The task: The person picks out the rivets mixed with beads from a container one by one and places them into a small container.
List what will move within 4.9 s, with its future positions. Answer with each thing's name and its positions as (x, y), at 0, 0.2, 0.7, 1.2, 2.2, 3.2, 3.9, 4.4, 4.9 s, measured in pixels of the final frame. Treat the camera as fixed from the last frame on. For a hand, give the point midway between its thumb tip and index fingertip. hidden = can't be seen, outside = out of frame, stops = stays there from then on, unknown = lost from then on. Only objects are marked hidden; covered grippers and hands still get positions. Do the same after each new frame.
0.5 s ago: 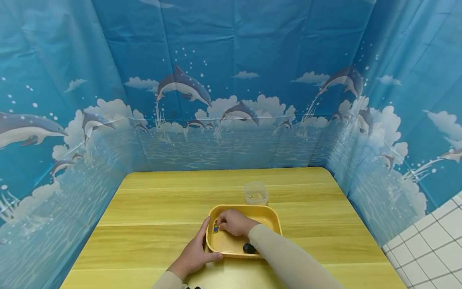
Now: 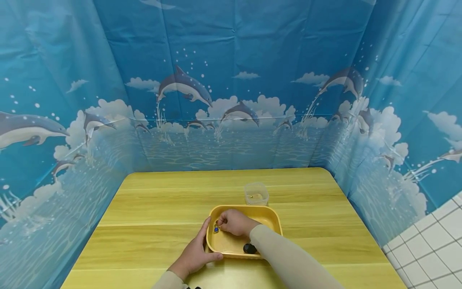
small metal rivet: hidden hidden (219, 225) (219, 225) (238, 195) (251, 191) (253, 191) (253, 192) hidden
right hand: (227, 228) (227, 228) (228, 228) (227, 226) (244, 195) (258, 191) (259, 189) (259, 189) (246, 196)

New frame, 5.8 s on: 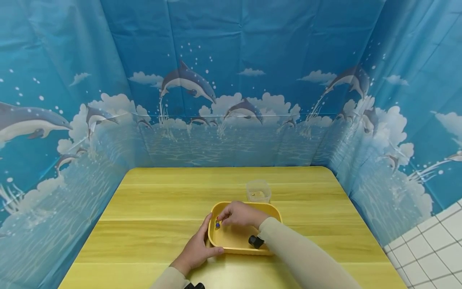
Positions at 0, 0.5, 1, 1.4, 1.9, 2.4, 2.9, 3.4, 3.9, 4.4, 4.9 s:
right hand: (227, 223) (226, 230) (226, 232) (226, 232) (224, 231) (226, 232) stops

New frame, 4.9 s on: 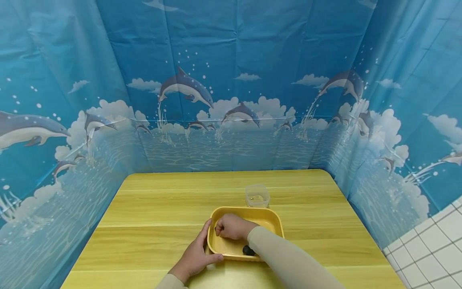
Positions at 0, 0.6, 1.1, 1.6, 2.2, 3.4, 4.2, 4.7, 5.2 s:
small metal rivet: hidden hidden hidden hidden hidden (222, 224) (241, 201) (247, 196) (252, 195)
right hand: (227, 236) (228, 236) (229, 235) (227, 232) (228, 233) (230, 224) (248, 201) (254, 195) (259, 193)

